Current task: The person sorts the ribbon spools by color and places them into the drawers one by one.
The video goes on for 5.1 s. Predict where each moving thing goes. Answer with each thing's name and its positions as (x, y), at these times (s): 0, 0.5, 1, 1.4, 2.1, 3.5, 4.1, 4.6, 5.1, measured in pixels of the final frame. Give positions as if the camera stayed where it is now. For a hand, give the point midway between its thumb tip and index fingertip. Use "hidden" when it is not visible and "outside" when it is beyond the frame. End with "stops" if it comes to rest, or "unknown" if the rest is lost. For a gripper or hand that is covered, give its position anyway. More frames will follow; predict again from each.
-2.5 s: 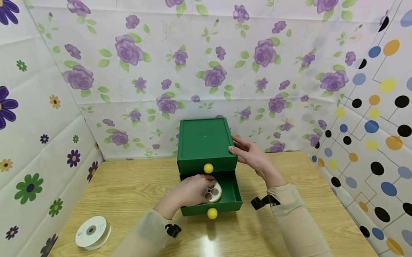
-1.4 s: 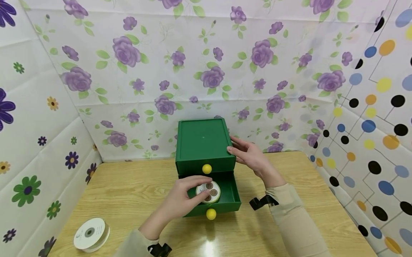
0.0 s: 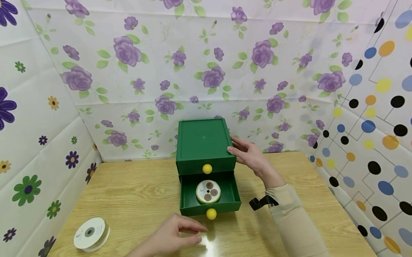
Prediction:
yellow ribbon spool with three round holes: (209, 192) (209, 192) (209, 192) (209, 192) (207, 182) hidden hidden hidden hidden
green drawer with yellow knob: (210, 198) (210, 198) (210, 198) (209, 197) (208, 190) (207, 181) stops
left hand: (201, 231) (206, 226) (208, 218) (209, 213) (208, 201) (205, 184) (205, 182) (207, 193) (207, 196)

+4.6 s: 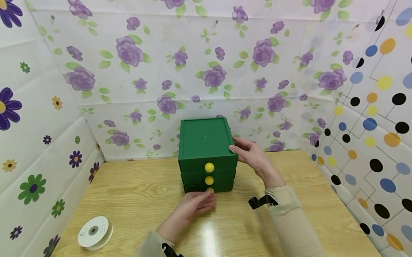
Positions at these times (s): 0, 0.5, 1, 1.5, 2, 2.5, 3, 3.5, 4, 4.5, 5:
green drawer with yellow knob: (209, 188) (209, 188) (209, 188) (209, 188) (209, 189) (209, 189) (209, 192) (211, 196) (211, 199) stops
left hand: (209, 192) (209, 194) (210, 190) (210, 190) (209, 190) (209, 190) (210, 197) (212, 206) (213, 213) (213, 219) (196, 224)

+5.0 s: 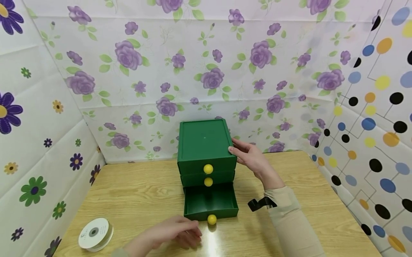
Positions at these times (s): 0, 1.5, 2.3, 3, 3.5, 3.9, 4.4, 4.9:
white spool of pale gold ribbon: (95, 234) (100, 232) (100, 232) (156, 209) (198, 199) (202, 196) (205, 202) (211, 201)
left hand: (195, 225) (115, 224) (110, 224) (161, 203) (199, 195) (203, 193) (208, 198) (213, 199)

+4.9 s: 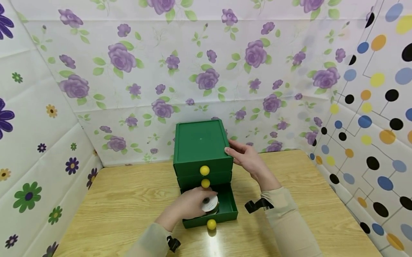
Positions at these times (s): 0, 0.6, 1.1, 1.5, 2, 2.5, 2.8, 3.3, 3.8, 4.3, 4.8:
left hand: (211, 200) (210, 201) (207, 201) (202, 207) (209, 237) (209, 232) (209, 231) (211, 227) (210, 225) (209, 223) (208, 219)

